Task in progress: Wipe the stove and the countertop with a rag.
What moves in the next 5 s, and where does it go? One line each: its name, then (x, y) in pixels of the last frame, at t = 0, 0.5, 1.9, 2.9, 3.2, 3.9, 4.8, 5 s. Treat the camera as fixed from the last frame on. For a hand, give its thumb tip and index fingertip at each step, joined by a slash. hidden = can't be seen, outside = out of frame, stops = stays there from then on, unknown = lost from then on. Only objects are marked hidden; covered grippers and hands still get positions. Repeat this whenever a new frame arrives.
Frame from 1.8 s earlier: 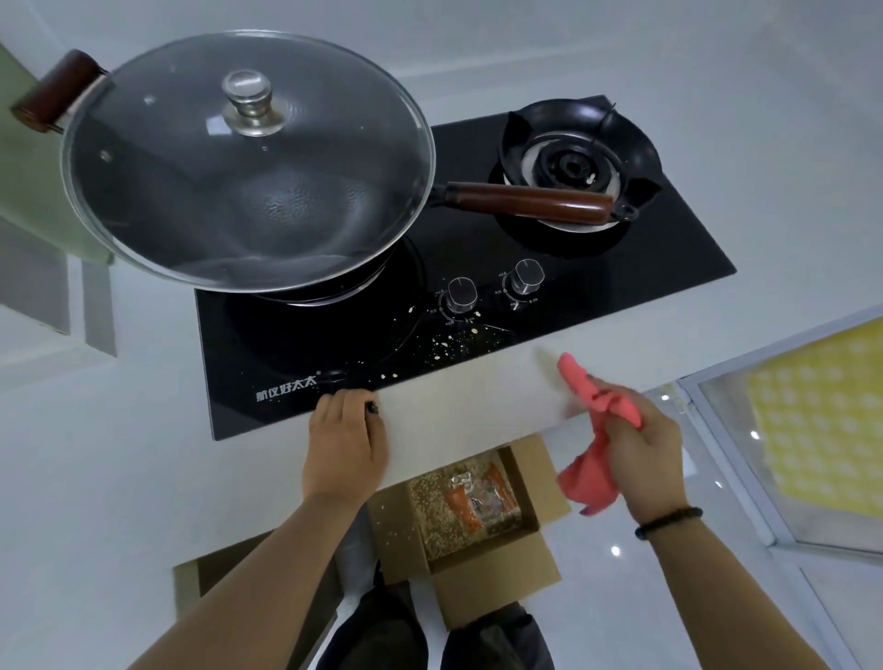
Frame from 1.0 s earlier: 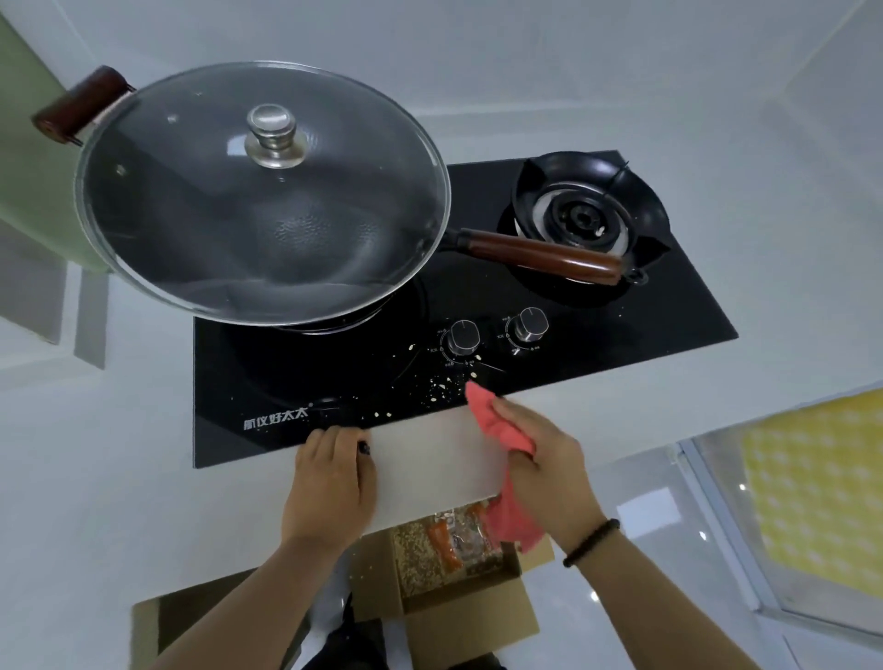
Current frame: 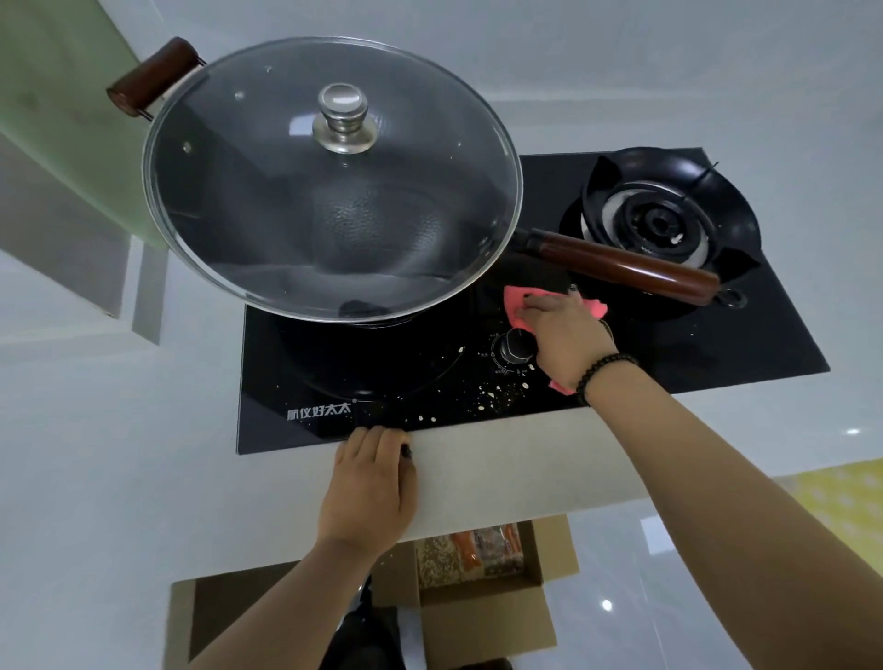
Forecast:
pink rag: (545, 321) (565, 388) (421, 417) (378, 397) (319, 396) (241, 364) (283, 354) (282, 354)
left hand: (399, 456)/(403, 453) (400, 457)/(404, 453) (294, 432)/(306, 415) (199, 447)/(204, 422) (199, 447)/(202, 426) (200, 447)/(208, 426) (174, 447)/(173, 430) (165, 449)/(166, 434)
right hand: (550, 339)/(517, 304) (533, 415)/(522, 356) (431, 406)/(394, 371) (359, 437)/(332, 384) (302, 435)/(263, 386) (232, 408)/(194, 371) (290, 392)/(256, 344) (277, 396)/(229, 372)

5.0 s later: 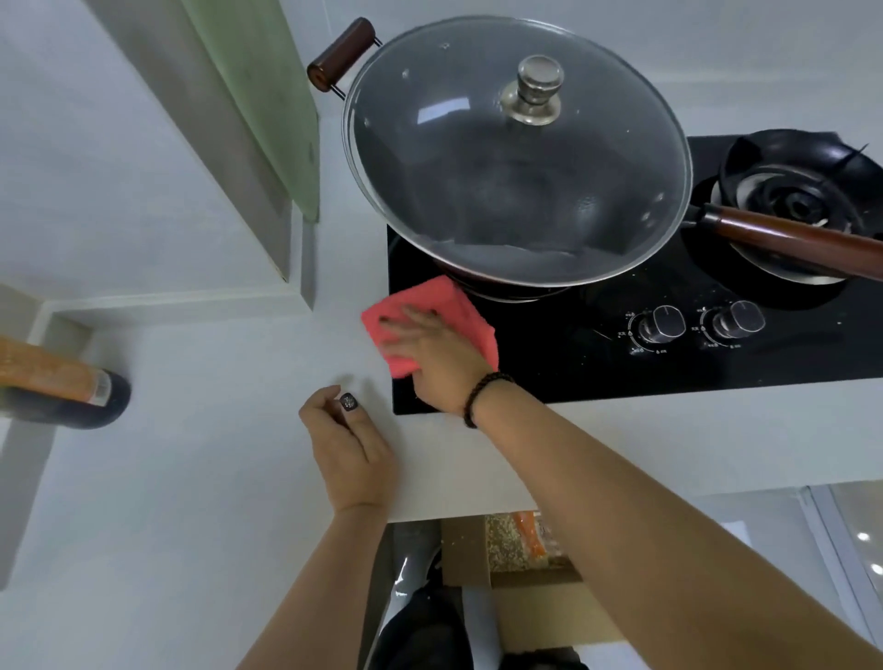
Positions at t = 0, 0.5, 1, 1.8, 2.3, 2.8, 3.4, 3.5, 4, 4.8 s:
pink rag: (430, 323) (418, 338) (606, 448) (649, 416) (697, 411) (670, 303) (720, 394) (752, 353) (717, 352) (798, 362)
left hand: (347, 402)/(340, 390) (340, 406)/(337, 402) (372, 405)/(359, 401) (474, 385)/(480, 375) (464, 381)/(464, 352) (465, 379)/(464, 357) stops
right hand: (426, 363)/(381, 338) (402, 372)/(368, 327) (577, 496)/(553, 441) (645, 457)/(610, 397) (667, 435)/(652, 368) (635, 307)/(627, 282) (735, 398)/(703, 353) (775, 348)/(748, 314) (699, 362)/(687, 310) (795, 382)/(763, 347)

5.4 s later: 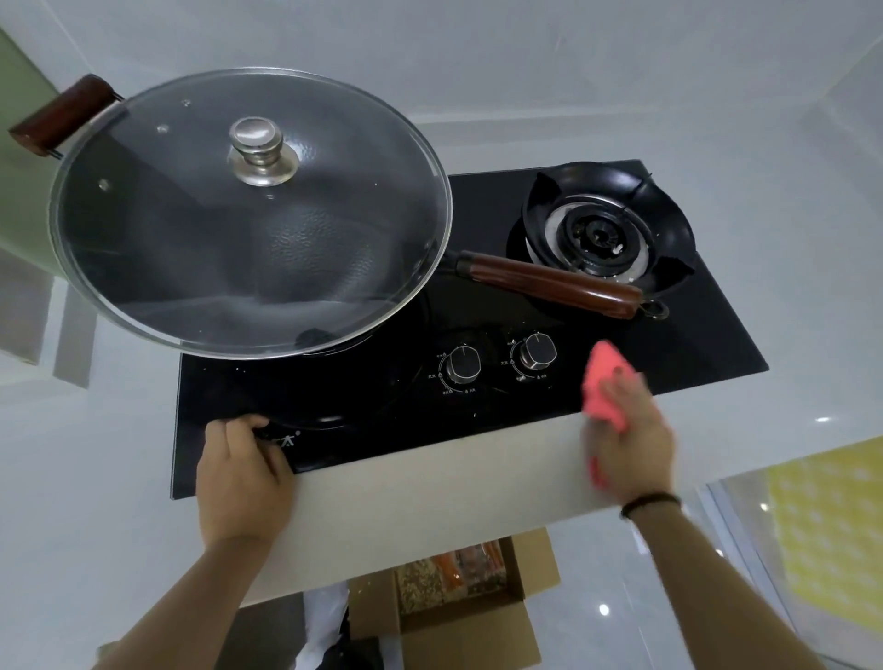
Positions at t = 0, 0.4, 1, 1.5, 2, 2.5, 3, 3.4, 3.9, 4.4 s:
pink rag: (604, 394) (535, 359) (520, 396) (605, 351) (502, 472) (471, 352) (525, 417) (475, 461) (442, 439) (406, 430)
right hand: (603, 422)/(600, 388) (547, 379)/(540, 332) (524, 440)/(491, 426) (581, 371)/(562, 332) (515, 493)/(475, 463) (424, 353)/(426, 347) (548, 429)/(520, 395) (464, 501)/(431, 457) (446, 451)/(418, 412) (393, 458)/(365, 415)

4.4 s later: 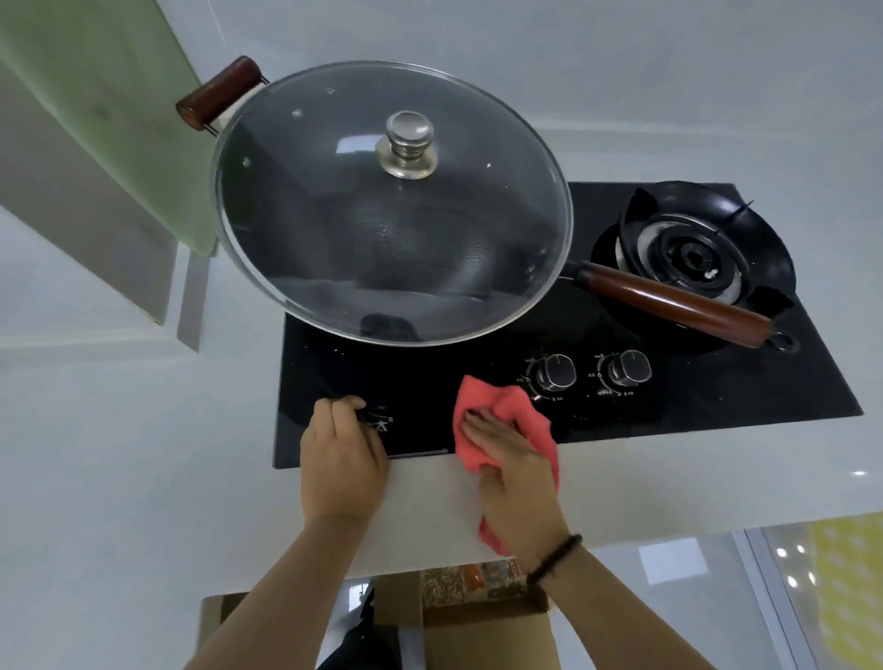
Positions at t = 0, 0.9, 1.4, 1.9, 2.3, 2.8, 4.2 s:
pink rag: (504, 431) (368, 362) (523, 454) (480, 440) (466, 425) (340, 386) (581, 458)
left hand: (358, 425)/(361, 407) (285, 462)/(278, 448) (298, 453)/(296, 444) (302, 457)/(302, 443) (302, 455)/(304, 444) (294, 460)/(296, 447) (474, 414)/(475, 401)
right hand: (489, 456)/(463, 411) (353, 396)/(320, 333) (533, 444)/(526, 387) (456, 492)/(419, 445) (460, 436)/(447, 389) (347, 399)/(309, 371) (567, 494)/(544, 431)

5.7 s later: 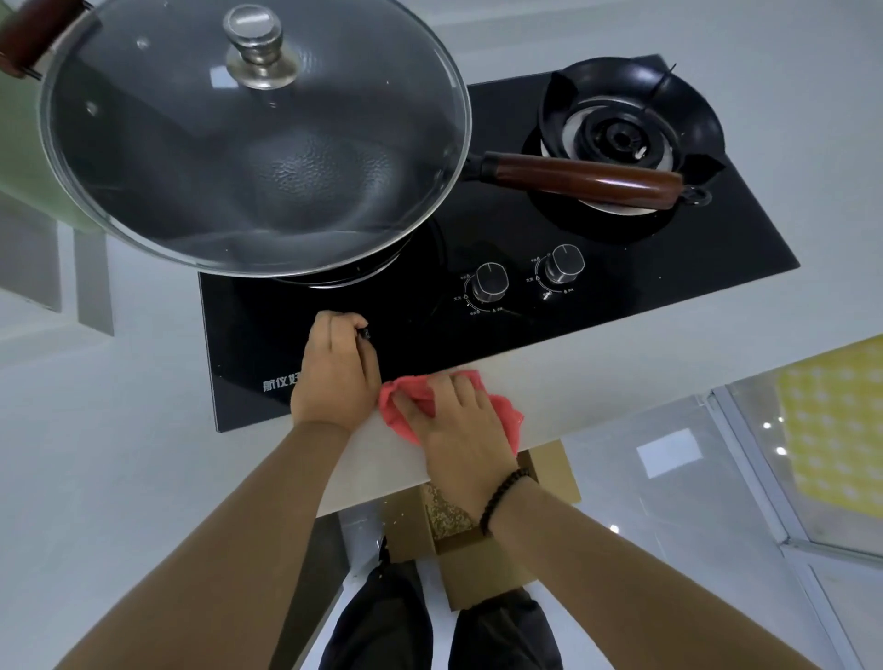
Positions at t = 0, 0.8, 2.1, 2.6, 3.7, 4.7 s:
pink rag: (444, 406) (516, 410) (508, 404) (505, 398) (434, 425) (330, 467)
left hand: (357, 341)/(362, 324) (362, 341)/(367, 326) (309, 351)/(314, 330) (250, 392)/(253, 366) (252, 391)/(257, 368) (235, 392)/(241, 366)
right hand: (433, 432)/(406, 392) (510, 431)/(496, 383) (510, 395)/(488, 364) (503, 405)/(499, 369) (428, 436)/(428, 400) (314, 512)/(289, 458)

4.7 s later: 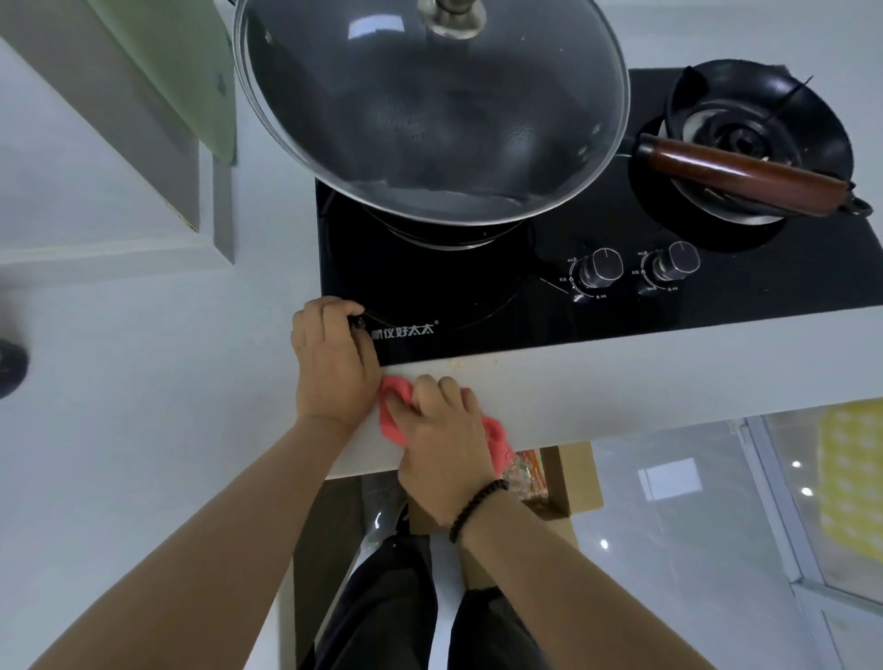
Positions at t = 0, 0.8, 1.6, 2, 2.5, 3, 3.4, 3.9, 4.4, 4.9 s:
pink rag: (430, 421) (489, 408) (647, 450) (589, 438) (632, 407) (558, 425) (554, 431) (683, 515) outside outside
left hand: (351, 335)/(357, 312) (358, 337)/(363, 317) (362, 339)/(368, 318) (360, 339)/(368, 318) (357, 340)/(367, 320) (360, 340)/(365, 319) (364, 339)/(369, 320) (463, 379)/(479, 365) (816, 575)/(843, 503) outside
right hand: (412, 461)/(393, 407) (473, 429)/(492, 374) (660, 431)/(669, 385) (598, 443)/(568, 408) (630, 412)/(608, 382) (564, 437)/(521, 408) (551, 440)/(519, 404) (682, 496)/(678, 453) outside outside

